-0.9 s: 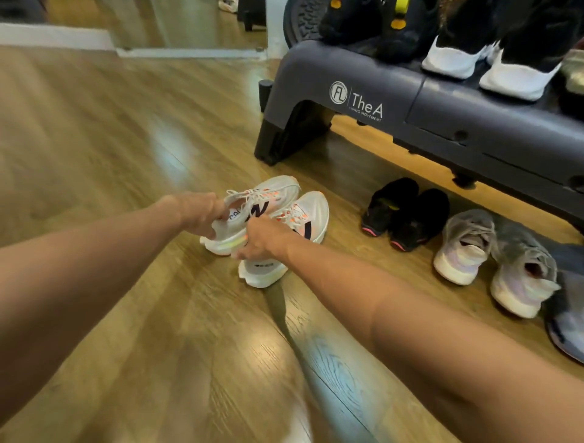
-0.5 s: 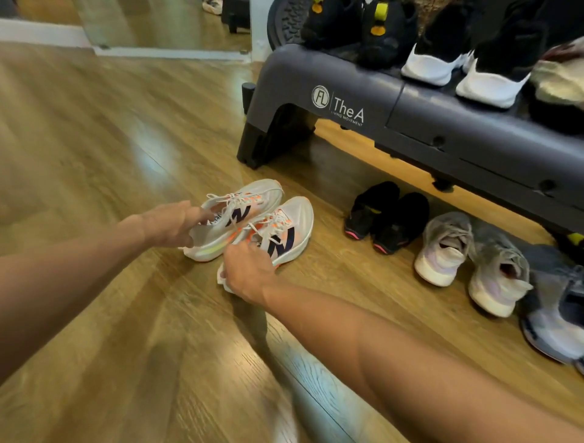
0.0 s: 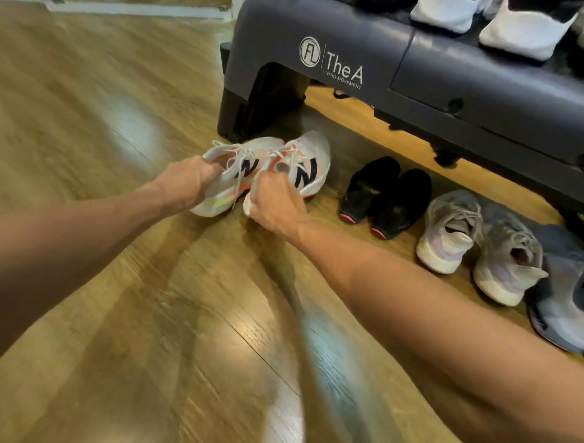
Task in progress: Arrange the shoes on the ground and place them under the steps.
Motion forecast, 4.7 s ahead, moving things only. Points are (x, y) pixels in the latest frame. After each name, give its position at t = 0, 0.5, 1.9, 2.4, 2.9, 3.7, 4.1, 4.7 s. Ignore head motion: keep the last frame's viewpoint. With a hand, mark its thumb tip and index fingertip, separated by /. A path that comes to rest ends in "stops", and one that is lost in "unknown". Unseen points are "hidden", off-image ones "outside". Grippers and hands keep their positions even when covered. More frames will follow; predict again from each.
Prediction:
white New Balance sneaker: (235, 174) (304, 135) stops
white New Balance sneaker: (294, 170) (334, 151) (352, 148) stops
black sneaker with white sole: (531, 23) (531, 23) (531, 23) (531, 23) (531, 23) outside outside outside
left hand: (204, 183)/(216, 175) (283, 149)/(287, 144) outside outside outside outside outside outside
right hand: (262, 196)/(261, 194) (309, 176)/(311, 167) (445, 13)/outside (439, 55)/(489, 7) (432, 66)/(456, 45) (501, 45)/(566, 13) outside outside

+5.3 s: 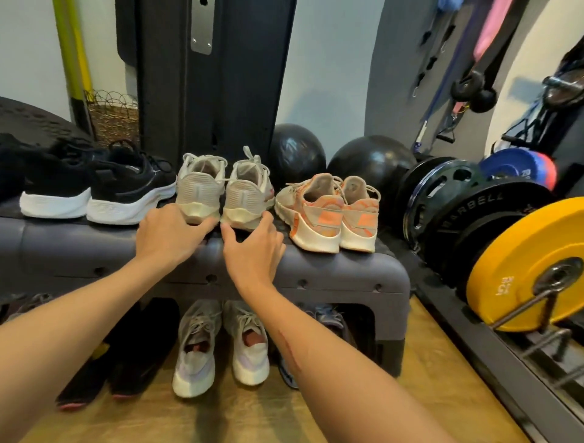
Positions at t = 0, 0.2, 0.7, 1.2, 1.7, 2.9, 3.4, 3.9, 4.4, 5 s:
grey and lavender sneaker: (197, 348) (197, 348) (197, 348) (197, 348) (197, 348) (192, 348) (194, 346) (170, 345) stops
grey and lavender sneaker: (247, 343) (247, 343) (247, 343) (247, 343) (247, 343) (241, 334) (236, 342) stops
left hand: (219, 212)/(188, 218) (216, 213)/(179, 218) (216, 215)/(182, 220) (215, 214)/(183, 219) (212, 217)/(183, 218) (190, 384)/(157, 368) (200, 380)/(174, 357) (96, 382)/(81, 352) (80, 394)/(65, 351) (86, 408)/(90, 352)
right hand: (227, 221)/(266, 211) (226, 224)/(266, 213) (225, 216)/(260, 215) (223, 219)/(257, 216) (224, 218)/(258, 213) (238, 356)/(256, 348) (229, 366)/(237, 359) (132, 379)/(148, 347) (135, 382)/(151, 338) (172, 413)/(185, 361)

